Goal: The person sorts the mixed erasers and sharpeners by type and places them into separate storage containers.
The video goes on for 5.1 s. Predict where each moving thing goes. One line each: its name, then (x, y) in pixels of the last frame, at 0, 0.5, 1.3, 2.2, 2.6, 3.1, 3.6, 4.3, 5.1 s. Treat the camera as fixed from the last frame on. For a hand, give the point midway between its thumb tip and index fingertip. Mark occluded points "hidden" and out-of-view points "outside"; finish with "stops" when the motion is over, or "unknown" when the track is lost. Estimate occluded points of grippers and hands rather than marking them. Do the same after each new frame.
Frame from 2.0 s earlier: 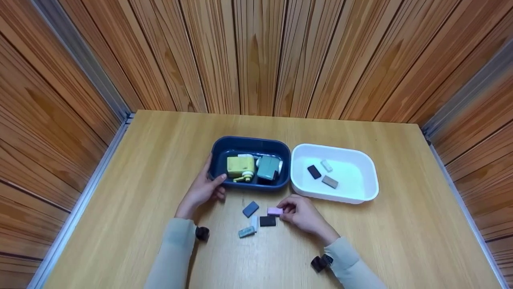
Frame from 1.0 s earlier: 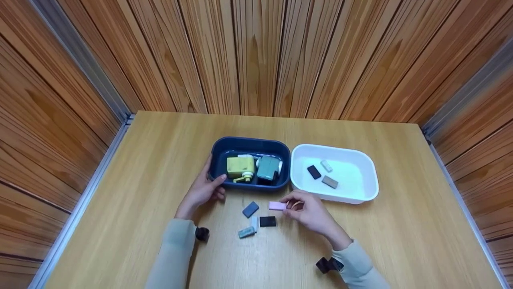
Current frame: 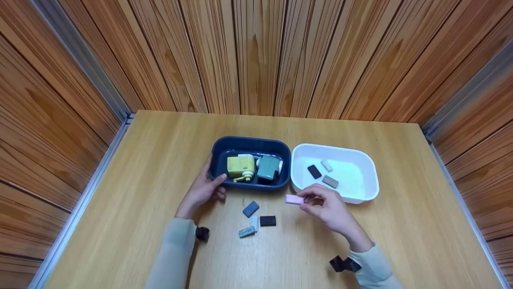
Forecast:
pink eraser: (295, 200) (313, 191) (317, 163) (317, 153) (305, 184) stops
right hand: (303, 200) (320, 193) (324, 165) (326, 155) (323, 157) (324, 158) (325, 160) (319, 168) (303, 193)

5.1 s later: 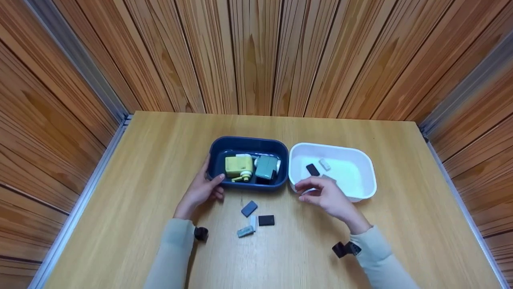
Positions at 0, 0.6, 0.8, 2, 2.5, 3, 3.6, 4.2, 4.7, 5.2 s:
large black eraser: (266, 221) (266, 221) (266, 221) (267, 220) (267, 220) (268, 220) (268, 219) (270, 213) (272, 211) (278, 209)
right hand: (300, 192) (288, 208) (282, 213) (274, 222) (275, 222) (276, 222) (276, 220) (277, 215) (280, 213) (285, 210)

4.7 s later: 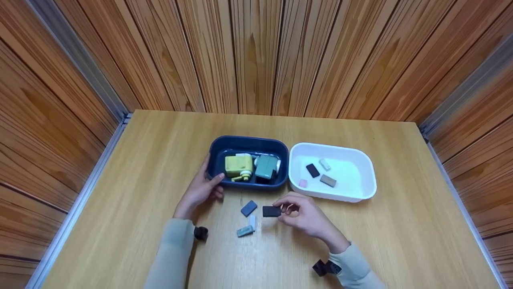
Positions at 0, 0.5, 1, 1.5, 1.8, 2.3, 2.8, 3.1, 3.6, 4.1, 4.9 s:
large black eraser: (272, 211) (278, 209) (295, 210) (322, 205) (328, 203) (340, 194) (351, 183) (353, 177) (354, 165) (348, 155) (346, 152)
right hand: (280, 213) (285, 210) (304, 210) (329, 206) (337, 204) (349, 196) (359, 185) (362, 179) (363, 167) (358, 157) (356, 154)

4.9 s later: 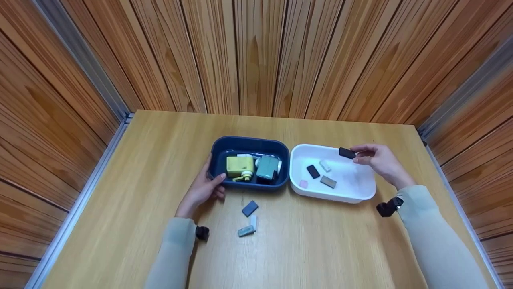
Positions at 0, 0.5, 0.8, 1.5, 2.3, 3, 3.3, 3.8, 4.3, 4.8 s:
large black eraser: (347, 153) (350, 155) (347, 159) (320, 172) stops
right hand: (357, 155) (358, 157) (359, 158) (359, 160) (347, 167) (322, 183) (306, 196) (281, 208) (263, 216) (254, 226)

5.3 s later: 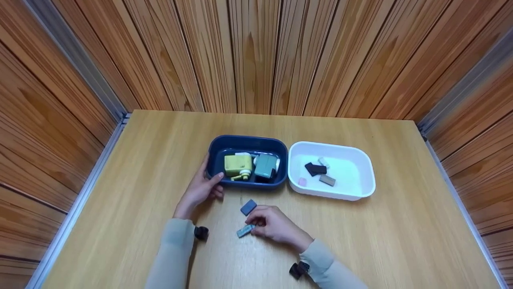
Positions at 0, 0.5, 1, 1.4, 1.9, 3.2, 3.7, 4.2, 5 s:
pale green printed eraser: (244, 230) (244, 231) (246, 230) (248, 226) (251, 218) (271, 198) (292, 189) (316, 184) (344, 181)
right hand: (251, 228) (251, 229) (252, 227) (254, 223) (257, 215) (278, 196) (300, 189) (322, 185) (352, 181)

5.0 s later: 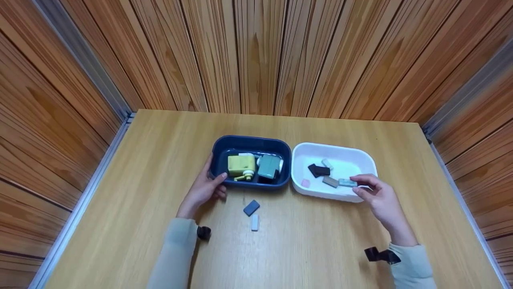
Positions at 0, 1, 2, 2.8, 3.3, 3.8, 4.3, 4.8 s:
pale green printed eraser: (348, 183) (354, 158) (356, 153) (359, 161) (341, 167) stops
right hand: (356, 183) (363, 157) (366, 154) (367, 155) (367, 156) (366, 158) (355, 162) (334, 179)

